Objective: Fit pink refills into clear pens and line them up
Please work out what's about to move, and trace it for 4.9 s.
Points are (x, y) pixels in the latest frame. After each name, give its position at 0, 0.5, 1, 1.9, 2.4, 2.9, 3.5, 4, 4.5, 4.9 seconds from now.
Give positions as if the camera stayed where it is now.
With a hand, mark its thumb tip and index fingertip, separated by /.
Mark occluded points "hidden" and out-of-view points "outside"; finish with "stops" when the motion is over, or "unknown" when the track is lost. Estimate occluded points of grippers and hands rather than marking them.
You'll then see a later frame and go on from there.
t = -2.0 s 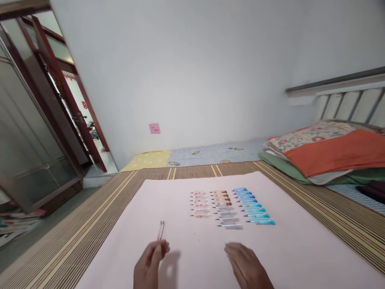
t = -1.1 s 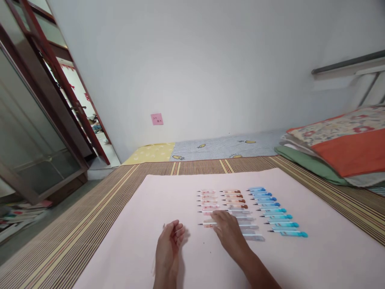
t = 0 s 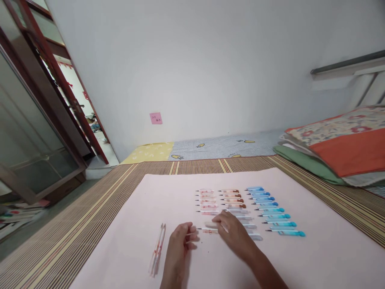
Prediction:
white pen refill: (209, 229) (209, 229) (209, 229) (211, 225) (215, 210) (217, 217) (218, 218) (218, 218) stops
clear pen tip section: (194, 231) (187, 222) (183, 221) (183, 222) (189, 222) (192, 224) (194, 224) stops
left hand: (189, 222)/(192, 224) (187, 226)/(188, 225) (182, 224)/(184, 224) (182, 226)/(182, 225) (185, 228)/(185, 226) (188, 226)/(188, 225) (189, 225)/(188, 226) (188, 225)/(188, 227) (191, 227)/(191, 225) (191, 228)/(191, 225)
right hand: (220, 223)/(214, 226) (215, 216)/(210, 216) (224, 223)/(222, 231) (228, 224)/(224, 229) (232, 209)/(232, 212) (230, 214)/(232, 219) (232, 215)/(234, 220) (231, 216)/(233, 220) stops

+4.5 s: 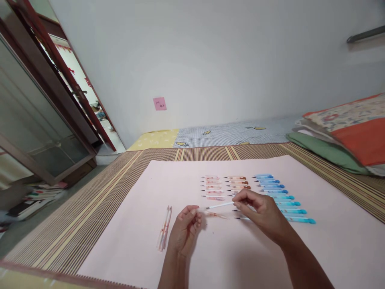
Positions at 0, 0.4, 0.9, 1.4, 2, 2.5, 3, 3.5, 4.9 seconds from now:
white pen refill: (223, 205) (221, 204) (212, 208) (211, 209) (199, 203) (197, 198) (206, 202) (212, 207) (214, 208)
clear pen barrel with orange-pink print: (217, 215) (217, 215) (217, 215) (217, 215) (214, 215) (212, 203) (229, 195) (230, 196) (237, 198)
left hand: (196, 209)/(196, 208) (196, 210)/(197, 208) (202, 215)/(200, 208) (205, 215)/(202, 210) (198, 209)/(200, 211) (195, 208)/(198, 210) (202, 212)/(204, 213) (206, 215)/(206, 218) (208, 216)/(208, 218)
right hand: (236, 202)/(236, 206) (237, 201)/(237, 205) (226, 205)/(225, 207) (224, 204)/(224, 208) (220, 208)/(216, 206) (214, 206)/(218, 211) (233, 195)/(233, 194) (231, 196)/(230, 195) (235, 197)/(235, 197)

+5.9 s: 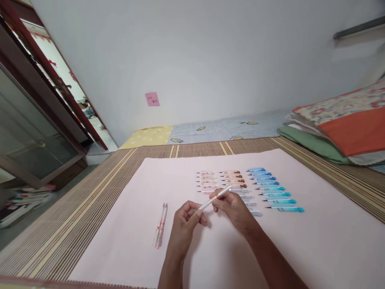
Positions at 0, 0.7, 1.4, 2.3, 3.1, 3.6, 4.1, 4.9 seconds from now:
clear pen barrel with orange-pink print: (220, 194) (219, 193) (217, 193) (218, 195) (217, 196) (217, 195) (217, 196) (208, 197)
clear pen tip section: (198, 211) (199, 209) (199, 209) (200, 210) (200, 210) (198, 208) (198, 210) (185, 205)
left hand: (203, 209)/(203, 211) (202, 206)/(203, 212) (200, 204)/(203, 214) (203, 205)/(205, 213) (206, 208)/(206, 210) (203, 205)/(204, 209) (203, 209)/(205, 206) (187, 203)/(188, 204)
right hand: (212, 200)/(213, 202) (215, 198)/(211, 195) (212, 199)/(206, 194) (214, 199)/(209, 195) (212, 196)/(212, 200) (209, 195)/(214, 203) (210, 195)/(214, 206) (221, 190)/(210, 193)

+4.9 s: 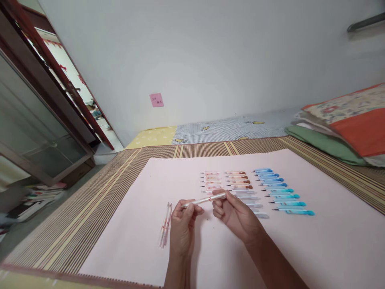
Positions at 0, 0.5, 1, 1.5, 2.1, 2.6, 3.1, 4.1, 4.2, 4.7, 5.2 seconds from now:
clear pen barrel with orange-pink print: (213, 197) (210, 203) (166, 223) (171, 222) (172, 227) stops
clear pen tip section: (189, 205) (187, 203) (163, 205) (173, 209) stops
left hand: (192, 203)/(192, 204) (190, 201)/(191, 207) (169, 206)/(164, 217) (169, 208)/(167, 210) (162, 217)/(161, 222) (159, 212)/(160, 220) (161, 215)/(162, 224) (164, 222)/(162, 226) (163, 218)/(161, 225) (162, 201)/(162, 207) (165, 200)/(165, 206)
right hand: (226, 191)/(215, 193) (223, 195)/(213, 202) (202, 219)/(202, 220) (203, 220)/(204, 223) (179, 261)/(172, 246) (170, 252)/(169, 240) (170, 252)/(169, 236) (169, 250)/(168, 234) (168, 250)/(168, 235) (205, 216)/(200, 206) (220, 196)/(211, 192)

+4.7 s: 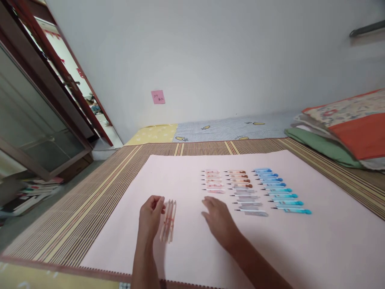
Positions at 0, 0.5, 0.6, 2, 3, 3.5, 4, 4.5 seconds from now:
white pen refill: (214, 189) (214, 189) (211, 192) (218, 205) (215, 212) (225, 185) (237, 183) (234, 186)
clear pen barrel with pink print: (215, 192) (215, 192) (214, 195) (223, 219) stops
clear pen tip section: hidden hidden hidden hidden (193, 188) (198, 190) (206, 193) (206, 195)
left hand: (164, 198)/(163, 203) (167, 196)/(166, 202) (167, 196)/(167, 201) (208, 204)/(215, 202) (193, 191)/(194, 191) (195, 192)/(194, 193) (201, 195)/(201, 194) (203, 195)/(203, 194)
right hand: (205, 213)/(201, 203) (220, 194)/(212, 190) (221, 194)/(213, 189) (224, 206)/(220, 208) (225, 208)/(221, 213) (232, 186)/(232, 186) (241, 179)/(238, 182) (238, 183)/(234, 185)

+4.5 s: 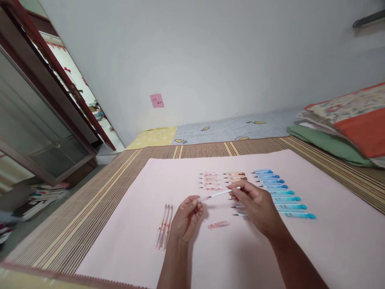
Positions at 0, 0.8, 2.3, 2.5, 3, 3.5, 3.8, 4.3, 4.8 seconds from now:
white pen refill: (223, 193) (211, 199) (188, 188) (191, 189) (196, 192) (206, 193) (206, 194) (207, 194) (209, 198)
clear pen barrel with pink print: (219, 225) (219, 225) (216, 225) (215, 205) (226, 187) (229, 188) (230, 188) (233, 188) (224, 193)
clear pen tip section: (202, 200) (199, 205) (183, 197) (185, 197) (189, 198) (196, 200) stops
left hand: (198, 200)/(198, 198) (205, 206)/(204, 203) (183, 194)/(186, 197) (185, 194)/(187, 197) (189, 196)/(191, 198) (194, 196)/(196, 201) (194, 196)/(196, 202) (195, 197)/(197, 203) (200, 199)/(199, 205)
right hand: (233, 187)/(229, 189) (222, 193)/(214, 192) (228, 226)/(223, 225) (218, 206)/(221, 211) (230, 189)/(228, 189) (230, 187)/(229, 187) (230, 187)/(229, 186) (233, 188)/(231, 187) (225, 193)/(225, 193)

